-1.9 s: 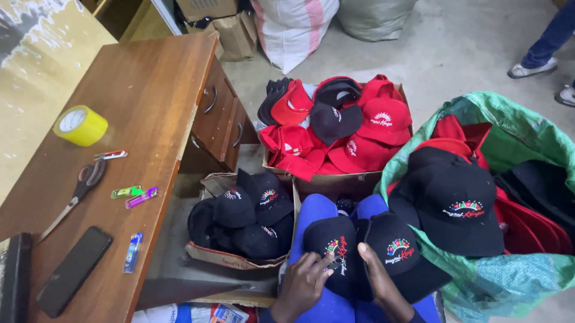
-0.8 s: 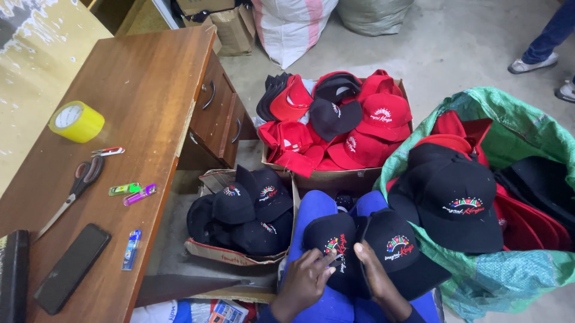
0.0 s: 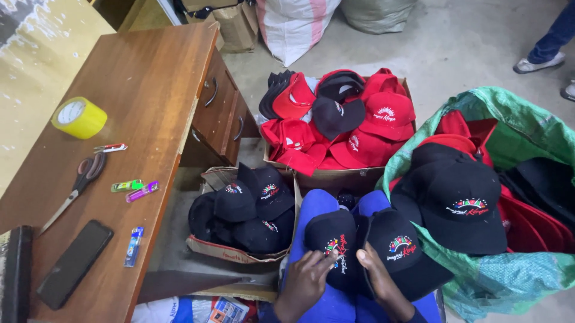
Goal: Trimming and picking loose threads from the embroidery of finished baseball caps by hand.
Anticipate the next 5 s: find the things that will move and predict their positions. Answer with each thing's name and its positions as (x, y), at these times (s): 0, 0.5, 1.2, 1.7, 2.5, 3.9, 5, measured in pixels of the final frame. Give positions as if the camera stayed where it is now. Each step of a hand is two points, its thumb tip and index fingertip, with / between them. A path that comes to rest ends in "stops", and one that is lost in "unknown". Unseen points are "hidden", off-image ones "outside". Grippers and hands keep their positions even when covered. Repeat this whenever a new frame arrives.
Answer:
right hand: (361, 253)/(354, 238) (362, 253)/(349, 236) (358, 264)/(351, 238) (358, 266)/(349, 238) (356, 267)/(353, 239) (362, 276)/(357, 247) (353, 292)/(351, 248)

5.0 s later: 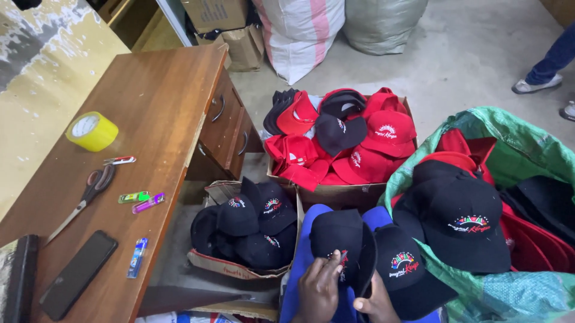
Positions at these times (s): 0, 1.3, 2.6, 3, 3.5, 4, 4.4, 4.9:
small metal thread snips: hidden hidden (314, 260) (332, 267) (338, 271) (340, 273) (342, 274) (343, 269)
left hand: (335, 269)/(338, 254) (328, 274)/(331, 253) (318, 267)/(319, 247) (332, 277)/(334, 261) (340, 282)/(342, 265) (342, 283)/(343, 266) stops
right hand: (354, 302)/(352, 258) (358, 303)/(345, 262) (367, 283)/(354, 259) (373, 261)/(356, 254) (378, 252)/(360, 242) (378, 253)/(360, 244) (378, 252)/(359, 244) (379, 257)/(359, 245)

